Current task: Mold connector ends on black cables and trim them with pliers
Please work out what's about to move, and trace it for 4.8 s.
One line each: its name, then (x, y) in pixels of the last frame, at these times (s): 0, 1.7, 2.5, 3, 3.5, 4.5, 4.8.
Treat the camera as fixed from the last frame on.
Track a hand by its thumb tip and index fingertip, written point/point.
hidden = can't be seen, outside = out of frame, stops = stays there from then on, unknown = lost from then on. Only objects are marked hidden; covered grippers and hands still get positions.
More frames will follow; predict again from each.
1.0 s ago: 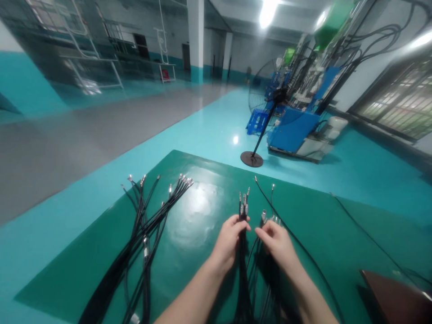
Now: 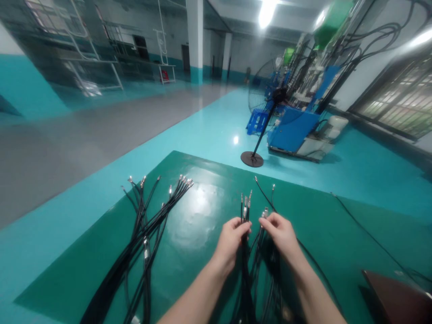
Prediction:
bundle of black cables: (246, 268) (249, 269) (260, 301) (245, 312) (250, 311) (257, 305) (256, 302)
single black cable: (258, 252) (260, 252) outside outside outside stops
left hand: (252, 222)/(251, 227) (257, 224)/(257, 233) (270, 238)/(270, 242) (266, 238)/(263, 239) (268, 242)/(261, 241) (274, 250)/(264, 250) (276, 248)/(271, 253)
right hand: (260, 217)/(268, 228) (264, 205)/(266, 211) unknown

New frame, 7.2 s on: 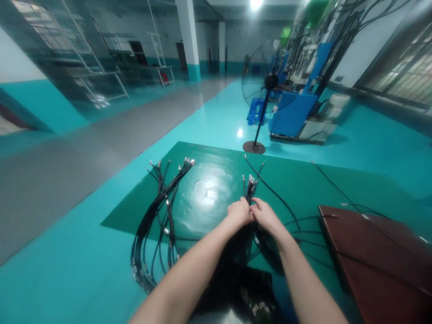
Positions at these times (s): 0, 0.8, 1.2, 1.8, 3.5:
bundle of black cables: (244, 236) (234, 235) (228, 237) (227, 221) (224, 204)
single black cable: (324, 248) (332, 256) (340, 263) (302, 221) (255, 220)
left hand: (254, 216)/(244, 204) (250, 198)/(246, 194) (245, 196)/(243, 190) (240, 186)/(240, 176) (276, 149)/(262, 150)
right hand: (255, 206)/(250, 198) (288, 237)/(276, 230) (310, 249)/(289, 238) (326, 233)/(303, 219) (174, 226)/(176, 236)

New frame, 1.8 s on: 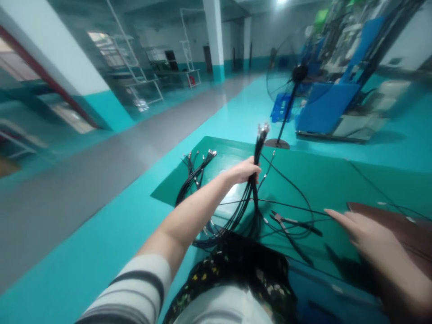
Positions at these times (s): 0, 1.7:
bundle of black cables: (247, 202) (247, 177)
single black cable: (324, 213) (278, 200)
left hand: (260, 173)/(261, 164) (295, 130)/(282, 131)
right hand: (353, 227)/(325, 212) (204, 199)/(205, 208)

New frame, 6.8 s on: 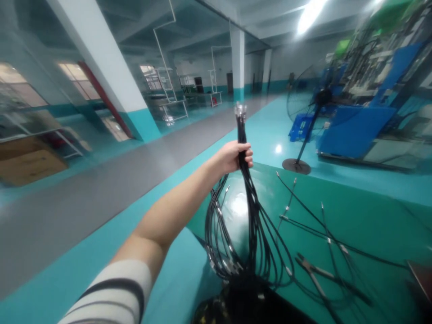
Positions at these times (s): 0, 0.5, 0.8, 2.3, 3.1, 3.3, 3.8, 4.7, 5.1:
bundle of black cables: (255, 216) (297, 236) (292, 244) (352, 283) (258, 217) (241, 204) (227, 209) stops
bundle of black cables: (216, 229) (216, 229) (216, 238) (228, 271) (172, 245) (154, 245) (162, 250) (174, 260) (169, 261)
left hand: (253, 147)/(248, 146) (270, 179)/(266, 174) (224, 206)/(216, 196) (248, 212)/(235, 199) (185, 206)/(185, 208) (164, 217)/(163, 220) (179, 226)/(178, 227) (190, 239)/(192, 244) (176, 234)/(184, 238)

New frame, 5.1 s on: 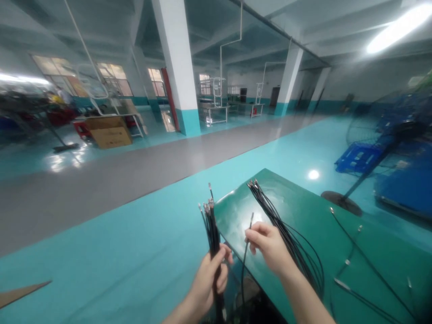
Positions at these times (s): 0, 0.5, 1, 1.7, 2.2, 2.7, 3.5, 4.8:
bundle of black cables: (217, 274) (202, 260) (217, 285) (211, 287) (214, 286) (218, 287) (224, 291) (232, 281)
small bunch of black cables: (244, 265) (243, 266) (244, 271) (236, 269) (239, 269) (247, 272) (252, 275) (247, 286)
left hand: (227, 247)/(230, 253) (198, 223)/(201, 221) (233, 254)/(227, 259) (218, 249)/(218, 248) (223, 248)/(222, 249) (229, 250)/(226, 252) (237, 254)/(236, 260) (242, 243)/(241, 240)
right hand: (245, 230)/(249, 238) (240, 233)/(247, 241) (235, 230)/(235, 229) (233, 238)/(243, 246) (239, 239)/(239, 243) (247, 241)/(246, 248) (249, 245)/(255, 255) (235, 250)/(233, 255)

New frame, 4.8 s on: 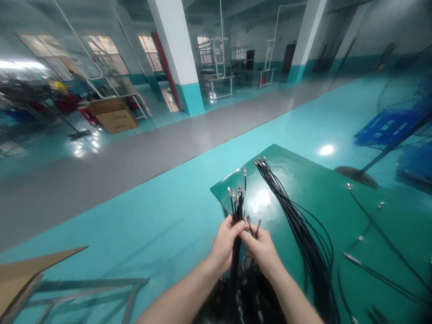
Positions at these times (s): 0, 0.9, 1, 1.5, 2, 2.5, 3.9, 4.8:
bundle of black cables: (236, 257) (225, 259) (223, 259) (225, 259) (227, 263) (229, 264) (229, 266) (232, 266)
small bunch of black cables: (251, 261) (256, 256) (257, 256) (256, 256) (282, 251) (277, 252) (254, 253) (255, 252)
left hand: (246, 221)/(245, 218) (230, 219)/(228, 223) (229, 219)/(226, 222) (232, 220)/(228, 225) (237, 227)/(234, 232) (240, 226)/(238, 229) (236, 227)/(235, 230) (241, 231)/(240, 231)
right hand: (239, 228)/(238, 232) (255, 225)/(251, 230) (256, 224)/(252, 229) (255, 224)/(252, 228) (286, 224)/(279, 227) (269, 223)/(271, 229) (245, 220)/(243, 219) (245, 219)/(248, 223)

